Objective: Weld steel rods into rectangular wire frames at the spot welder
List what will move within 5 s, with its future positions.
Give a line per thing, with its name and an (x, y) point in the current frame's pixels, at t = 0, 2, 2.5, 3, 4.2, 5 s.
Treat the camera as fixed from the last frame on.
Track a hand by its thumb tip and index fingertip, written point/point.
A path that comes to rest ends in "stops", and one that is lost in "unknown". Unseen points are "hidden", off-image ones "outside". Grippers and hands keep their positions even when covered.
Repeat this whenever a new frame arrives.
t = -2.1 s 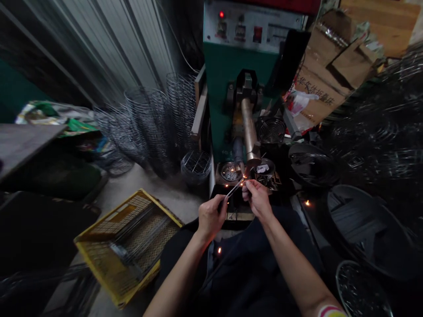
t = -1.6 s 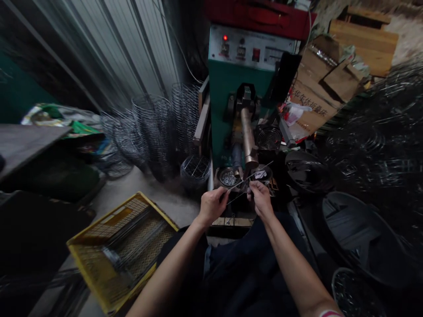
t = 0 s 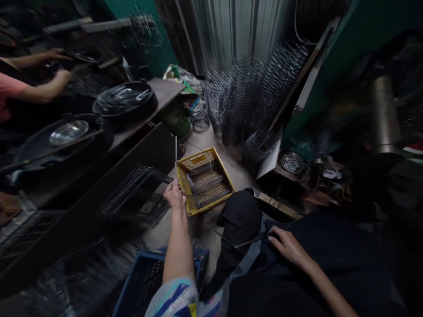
rectangular wire frame: hidden (278, 216) (278, 206) (284, 220) (342, 239) (286, 219)
left hand: (176, 178)/(181, 182) (270, 210)/(259, 212) (277, 194)/(272, 194) (276, 219)/(270, 220) (333, 226)/(332, 222) (253, 240)/(239, 216)
right hand: (270, 236)/(269, 238) outside outside outside outside outside

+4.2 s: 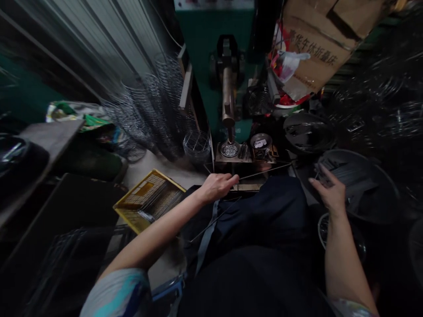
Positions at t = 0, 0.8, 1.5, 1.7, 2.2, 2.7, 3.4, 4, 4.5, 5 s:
rectangular wire frame: (243, 189) (215, 197) (222, 194) (234, 195) (239, 193) (244, 192) (236, 190) stops
straight steel rod: (319, 172) (305, 159) (252, 193) (238, 195) (237, 191) (233, 191) (235, 189) stops
left hand: (233, 184)/(237, 182) (183, 231)/(177, 219) (189, 230)/(180, 218) (199, 225)/(190, 213) (202, 223)/(194, 210) (206, 220)/(200, 208) (200, 225)/(194, 211) stops
right hand: (309, 181)/(319, 165) (291, 191)/(296, 172) (259, 240)/(250, 209) (247, 244)/(236, 214) (244, 234)/(234, 207) (239, 233)/(230, 206) (245, 233)/(233, 208) (251, 236)/(237, 211) stops

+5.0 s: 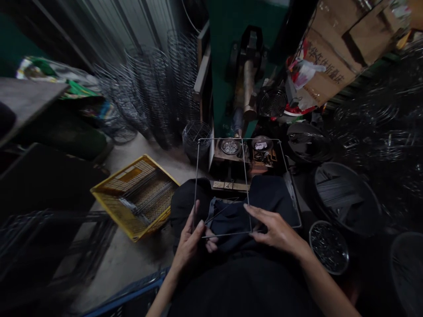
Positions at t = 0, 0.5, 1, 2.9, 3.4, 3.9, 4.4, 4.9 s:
rectangular wire frame: (247, 186) (242, 179) (239, 119) hidden hidden (244, 173) (246, 160) (238, 151)
straight steel rod: (247, 185) (246, 180) (238, 119) hidden hidden hidden hidden hidden
small metal piece: hidden hidden hidden hidden hidden hidden (255, 159) (244, 149)
left hand: (205, 222)/(195, 204) (206, 215)/(196, 198) (207, 139)/(199, 133) unknown
right hand: (255, 233)/(244, 206) (252, 225)/(245, 201) (247, 149)/(247, 131) (338, 203)/(332, 199) (320, 232)/(321, 231) (330, 220)/(330, 223) (255, 155)/(254, 161) (243, 150)/(242, 155)

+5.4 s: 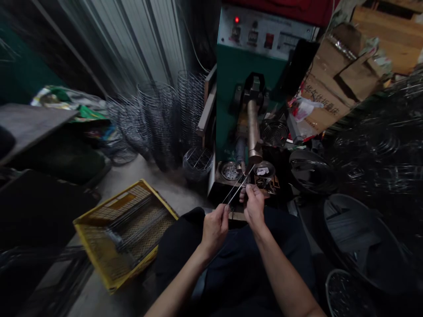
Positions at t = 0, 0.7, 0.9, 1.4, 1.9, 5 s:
rectangular wire frame: (239, 187) (235, 187) (234, 186) (237, 185) (245, 177) hidden
left hand: (228, 208)/(230, 214) (227, 203)/(229, 210) (227, 202)/(229, 209) (228, 198)/(229, 206) (231, 189)/(232, 196) (240, 216)/(233, 220)
right hand: (247, 185)/(247, 188) (246, 180)/(246, 184) (246, 180)/(246, 183) (249, 178)/(250, 185) (252, 173)/(253, 182) (344, 224)/(343, 228)

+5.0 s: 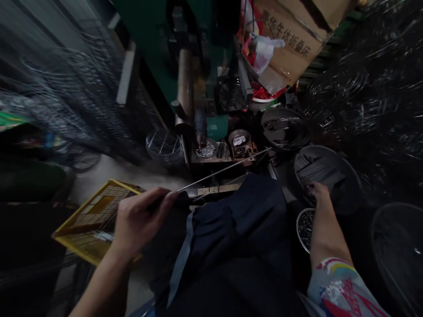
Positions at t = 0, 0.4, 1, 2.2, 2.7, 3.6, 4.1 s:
rectangular wire frame: (221, 183) (188, 191) (184, 184) (219, 214) (218, 207) (207, 191) (214, 196)
straight steel rod: hidden hidden (290, 153) (290, 163) (288, 166) (278, 175) (211, 189)
left hand: (178, 196)/(175, 201) (151, 212)/(156, 216) (110, 230)/(126, 229) (171, 264)/(170, 238) (175, 261)/(172, 232) (161, 254)/(159, 224) (177, 240)/(173, 214)

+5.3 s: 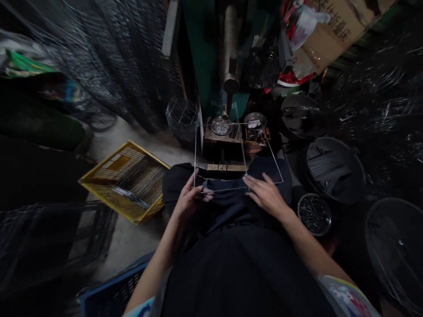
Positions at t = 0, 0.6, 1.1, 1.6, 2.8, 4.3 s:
rectangular wire frame: (236, 156) (237, 163) (233, 166) (234, 168) (231, 152) (220, 85)
straight steel rod: (244, 156) (235, 163) (235, 165) (234, 167) (234, 153) (218, 84)
left hand: (205, 188)/(198, 172) (203, 198)/(196, 180) (196, 209)/(188, 188) (194, 215)/(186, 192) (197, 197)/(187, 174) (188, 116)/(179, 104)
right hand: (249, 192)/(241, 178) (241, 202)/(233, 187) (242, 210)/(233, 194) (244, 214)/(234, 198) (240, 195)/(233, 179) (233, 115)/(234, 98)

